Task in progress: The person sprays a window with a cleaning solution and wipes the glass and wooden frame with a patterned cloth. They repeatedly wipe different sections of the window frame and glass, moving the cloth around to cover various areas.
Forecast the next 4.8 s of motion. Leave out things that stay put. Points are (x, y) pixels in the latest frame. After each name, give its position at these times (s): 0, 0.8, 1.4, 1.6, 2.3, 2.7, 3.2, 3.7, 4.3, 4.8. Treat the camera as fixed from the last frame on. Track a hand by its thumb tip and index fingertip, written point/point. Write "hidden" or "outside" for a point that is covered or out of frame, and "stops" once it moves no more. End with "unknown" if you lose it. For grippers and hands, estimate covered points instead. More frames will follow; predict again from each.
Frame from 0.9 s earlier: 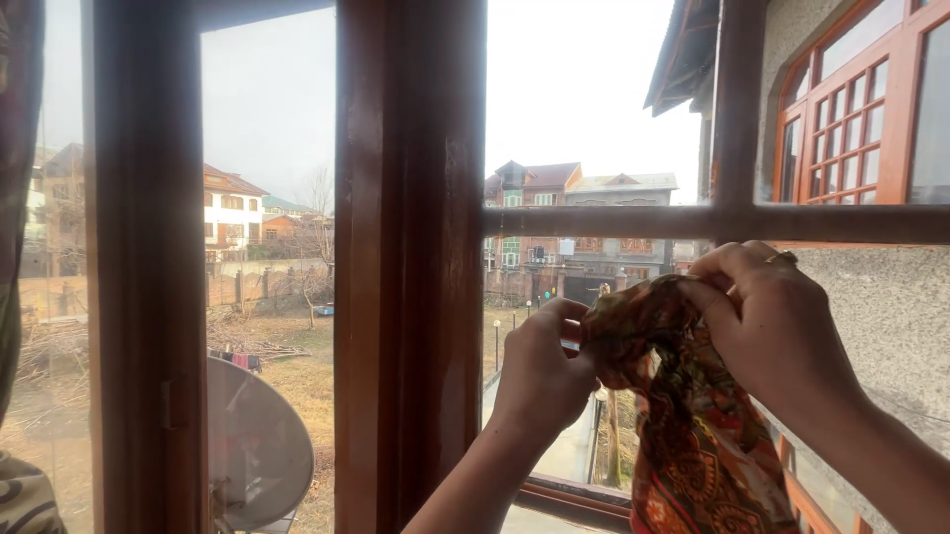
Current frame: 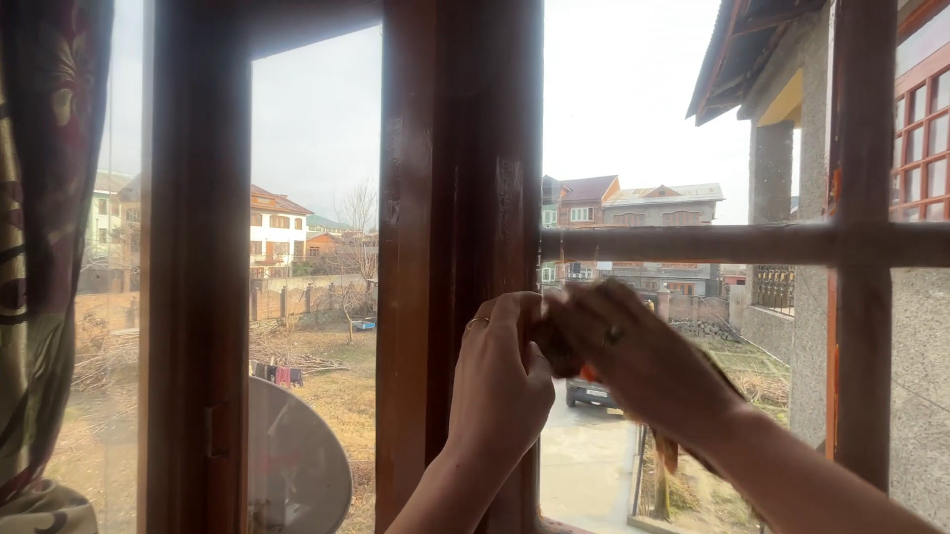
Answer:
red patterned cloth: (601, 349) (623, 323) (815, 146) (683, 189) (721, 54) outside (829, 146) (935, 88) outside outside
left hand: (525, 353)/(539, 302) (517, 346)/(534, 265) (502, 348)/(534, 269) (512, 345)/(538, 268) (520, 333)/(544, 263) (500, 336)/(532, 261) (492, 340)/(527, 260) (505, 341)/(536, 266) (667, 270)/(681, 210) (732, 294)/(737, 216)
right hand: (606, 344)/(558, 307) (630, 337)/(568, 312) (793, 101)/(794, 62) (670, 183)/(643, 148) (715, 84)/(689, 52) outside (827, 131)/(786, 119) (935, 51)/outside outside outside

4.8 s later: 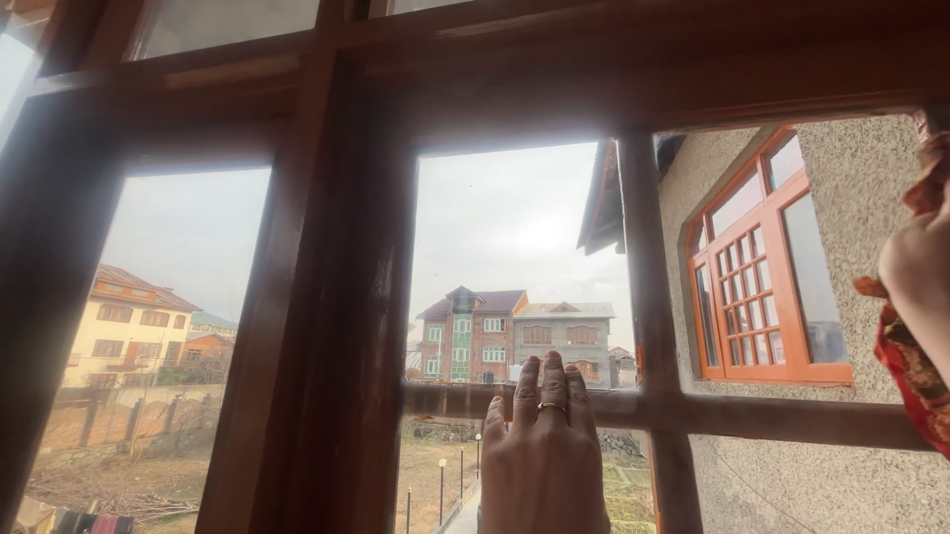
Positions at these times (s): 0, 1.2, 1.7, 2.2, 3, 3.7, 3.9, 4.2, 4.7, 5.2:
red patterned cloth: (920, 304) (691, 186) outside outside outside outside outside outside outside outside
left hand: (573, 443)/(568, 367) (587, 402)/(587, 309) (651, 451)/(647, 374) (680, 503)/(690, 400) outside/(739, 467) outside/(703, 508) outside/(693, 516) outside outside outside
right hand: (925, 199)/(925, 149) (668, 190)/(638, 154) outside outside outside outside outside outside outside outside

